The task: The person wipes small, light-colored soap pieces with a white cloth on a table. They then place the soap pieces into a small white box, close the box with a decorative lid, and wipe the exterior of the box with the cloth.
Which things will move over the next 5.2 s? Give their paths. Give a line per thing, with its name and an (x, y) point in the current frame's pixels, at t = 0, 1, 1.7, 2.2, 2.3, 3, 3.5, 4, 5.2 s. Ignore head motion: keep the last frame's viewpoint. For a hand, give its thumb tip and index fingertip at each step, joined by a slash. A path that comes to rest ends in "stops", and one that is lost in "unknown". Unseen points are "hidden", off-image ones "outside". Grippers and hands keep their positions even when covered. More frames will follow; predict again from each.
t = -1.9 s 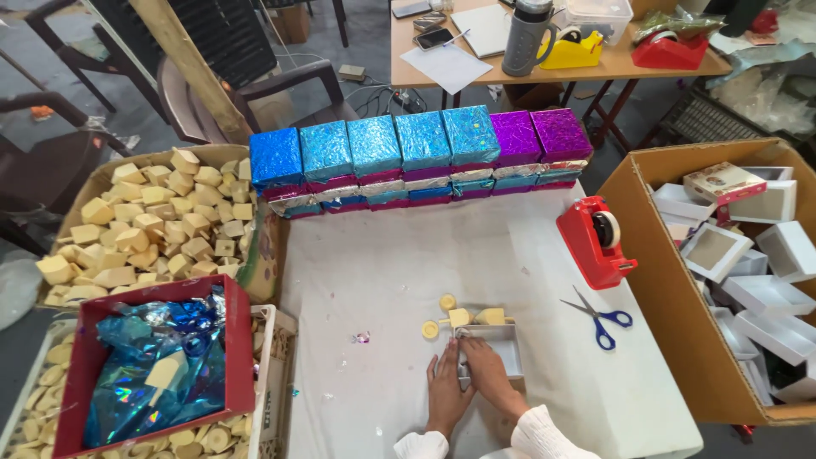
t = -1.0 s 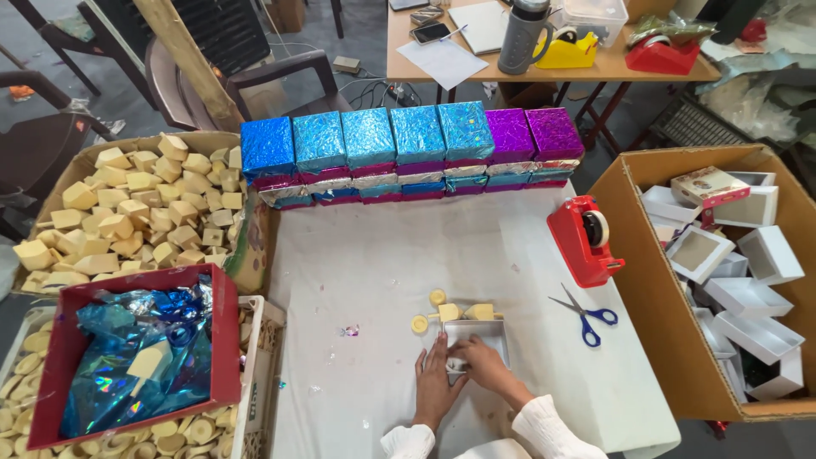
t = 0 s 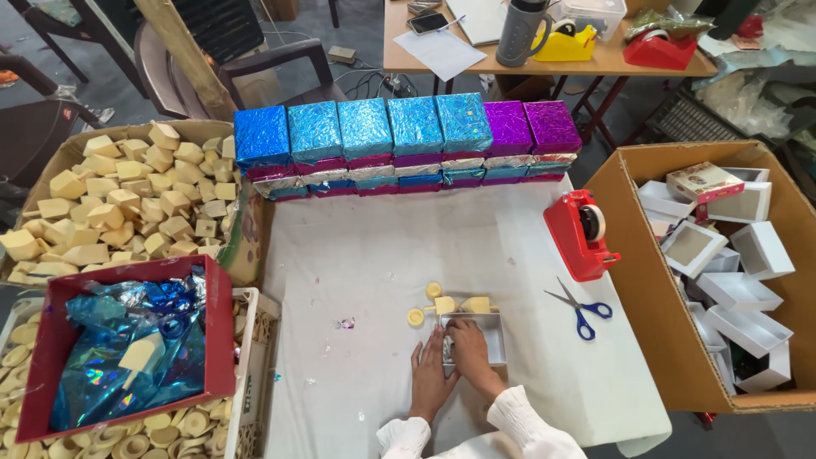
white cloth: (447, 349) (447, 350) (483, 354) (448, 346) (447, 344) (462, 343) (454, 336) (463, 338) (461, 350)
right hand: (454, 345)/(444, 333) (453, 349)/(443, 333) (486, 351)/(478, 354) (452, 343)/(442, 336) (452, 341)/(444, 334) (477, 344)/(467, 331) (457, 343)/(445, 327) (477, 343)/(469, 326) (463, 353)/(455, 352)

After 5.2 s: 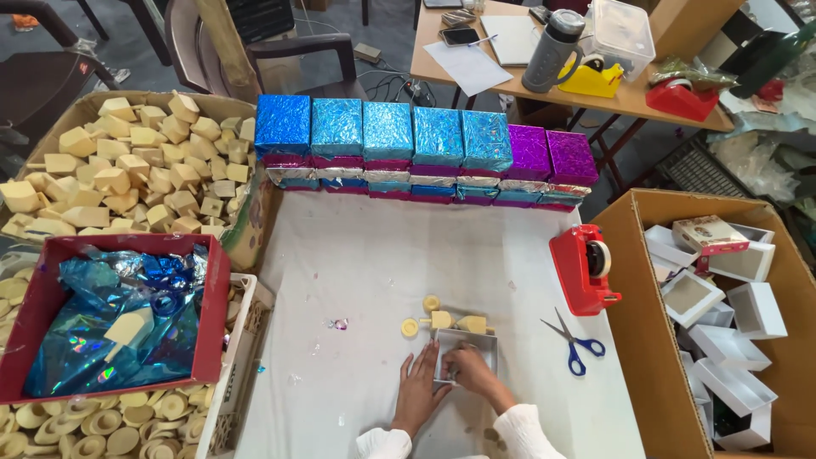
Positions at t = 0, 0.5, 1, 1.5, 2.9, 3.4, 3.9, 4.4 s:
white cloth: (453, 370) (453, 358) (448, 369) (472, 357) (502, 320) (493, 319) (502, 315) (501, 319)
pale block with a stick: (441, 320) (441, 320) (441, 320) (441, 320) (449, 316) (454, 319) (424, 307) (461, 342)
left hand: (453, 388)/(434, 343) (455, 387)/(432, 344) (455, 389)/(433, 345) (455, 387)/(430, 345) (429, 322)/(447, 309) (434, 324)/(462, 311) (427, 318)/(427, 294) (476, 357)/(459, 328)
right hand: (454, 372)/(447, 371) (467, 365)/(458, 340) (464, 369)/(464, 361) (478, 350)/(475, 345) (489, 318)/(492, 310) (481, 324)/(485, 314) (488, 316)/(497, 312) (486, 318)/(499, 313)

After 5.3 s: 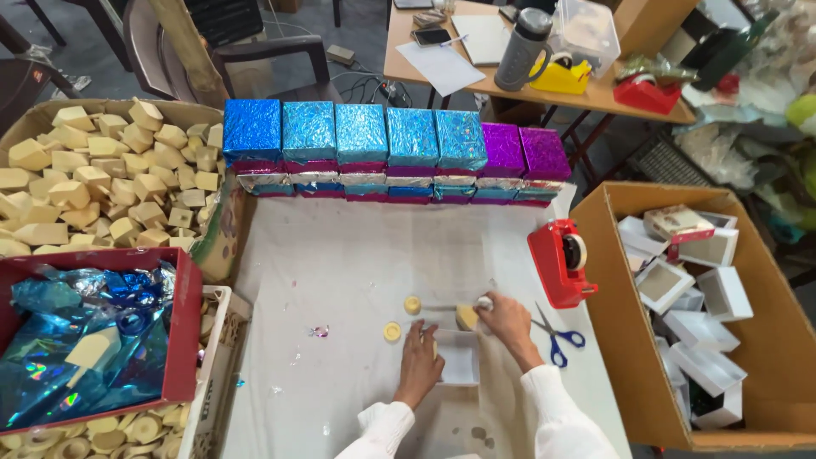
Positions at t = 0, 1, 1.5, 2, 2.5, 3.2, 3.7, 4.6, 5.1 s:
white cloth: (485, 303) (493, 358) (484, 378) (480, 363) (478, 363) (475, 363) (469, 362) (491, 326) (431, 300)
pale block with a stick: (467, 316) (475, 320) (459, 343) (461, 348) (461, 362) (465, 359) stops
left hand: (438, 357)/(434, 326) (438, 333)/(431, 317) (460, 364)/(456, 324) (420, 344)/(415, 320) (442, 357)/(446, 337) (437, 354)/(442, 337) (436, 355)/(441, 336) (394, 328)/(388, 318) (395, 333)/(390, 320)
right hand: (473, 308)/(484, 300) (493, 321)/(488, 340) (476, 343)/(474, 361) (470, 362)/(466, 336) (473, 363)/(451, 359) (476, 365)/(451, 336) (460, 365)/(469, 341) (478, 323)/(480, 314) (423, 304)/(426, 292)

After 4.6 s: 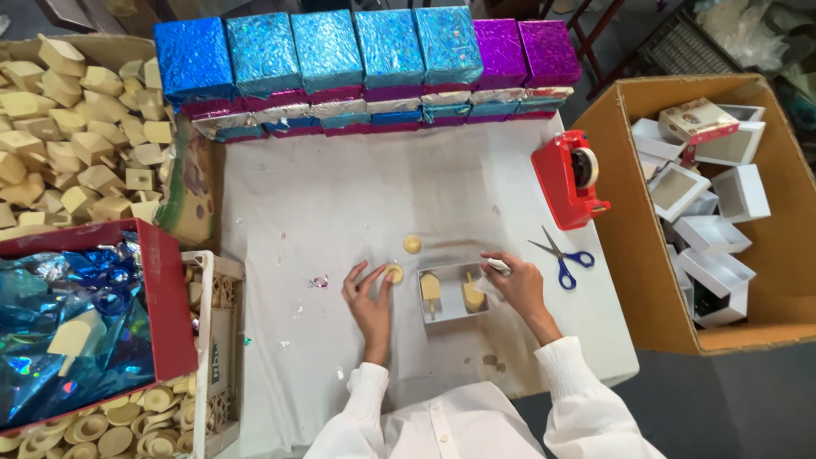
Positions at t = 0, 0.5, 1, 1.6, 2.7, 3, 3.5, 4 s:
white cloth: (496, 268) (429, 242) (422, 242) (463, 268) (497, 277) (516, 303) (515, 302) (477, 343)
small pale round disc: (394, 273) (395, 273) (395, 276) (420, 290) (438, 295) (451, 302) (455, 304) (459, 306)
small pale round disc: (412, 244) (412, 244) (411, 244) (446, 270) (451, 284) stops
left hand: (391, 278)/(384, 269) (393, 283)/(387, 269) (398, 285)/(390, 261) (425, 304)/(414, 279) (441, 308)/(435, 284) (452, 313)/(454, 290) (449, 311)/(461, 292) (449, 294)/(450, 277)
right hand: (482, 266)/(484, 256) (421, 248)/(423, 234) (415, 249)/(416, 234) (453, 278)/(455, 262) (487, 280)/(490, 269) (503, 301)/(510, 294) (503, 298)/(510, 296) (451, 330)/(458, 297)

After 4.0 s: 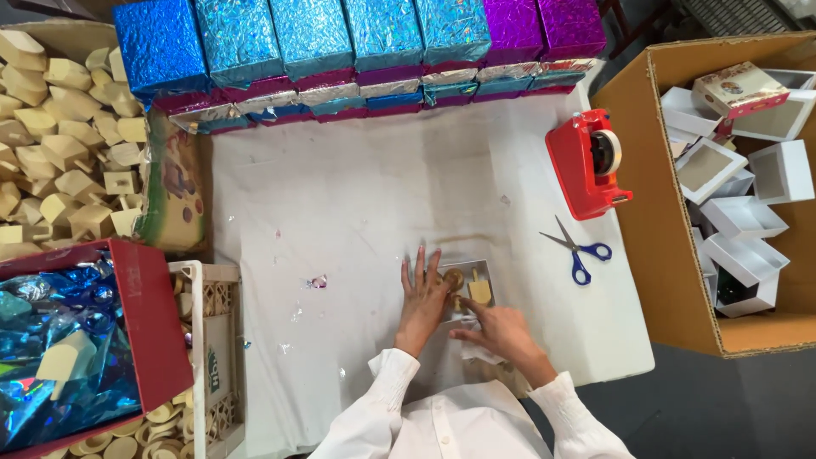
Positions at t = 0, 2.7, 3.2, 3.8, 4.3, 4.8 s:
white cloth: (478, 349) (724, 249) (715, 150) (713, 212) (607, 327) (546, 354)
decorative floral box lid: (741, 91) (741, 91) (734, 99) (743, 157) (558, 275) (484, 320)
left hand: (450, 294)/(451, 277) (769, 372)/(763, 369) unknown
right hand: (451, 337)/(460, 298) (737, 217)/(720, 215) (738, 122)/(733, 131) (734, 178)/(730, 183) (603, 302)/(595, 297) (543, 324)/(531, 323)

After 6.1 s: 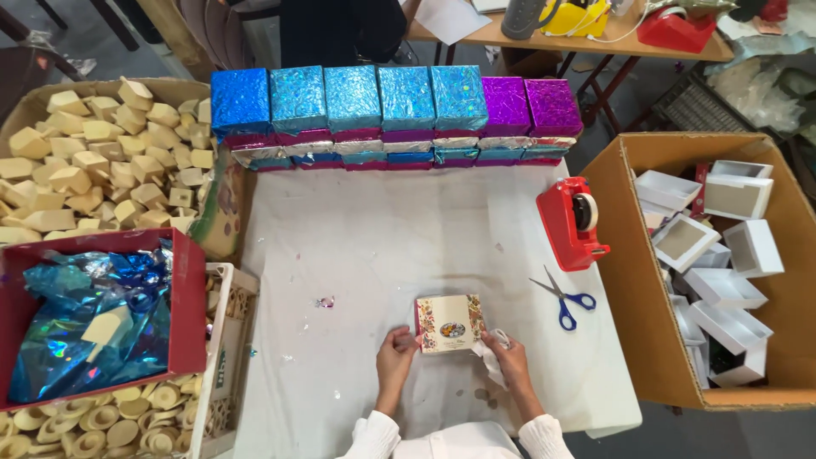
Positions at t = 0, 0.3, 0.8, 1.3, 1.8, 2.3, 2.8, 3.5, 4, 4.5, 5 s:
white cloth: (492, 354) (492, 347) (482, 325) (509, 297) (431, 325) (426, 295) (440, 303) (440, 303) (446, 311) (434, 327) (423, 315)
decorative floral box lid: (450, 323) (449, 326) (446, 302) stops
left hand: (419, 340)/(411, 331) (428, 340)/(413, 319) (440, 332)/(413, 291) (441, 346)/(402, 304) (430, 340)/(407, 301) (437, 337)/(410, 304) (439, 334)/(409, 300) (439, 335)/(409, 303) (439, 337)/(408, 303) stops
right hand: (485, 335)/(483, 339) (484, 331)/(493, 324) (474, 309)/(480, 310) (499, 290)/(509, 281) (438, 339)/(431, 305) (432, 313)/(421, 283) (450, 317)/(433, 290) (448, 309)/(434, 280) (457, 324)/(441, 296) (454, 339)/(434, 313) (437, 328)/(422, 298)

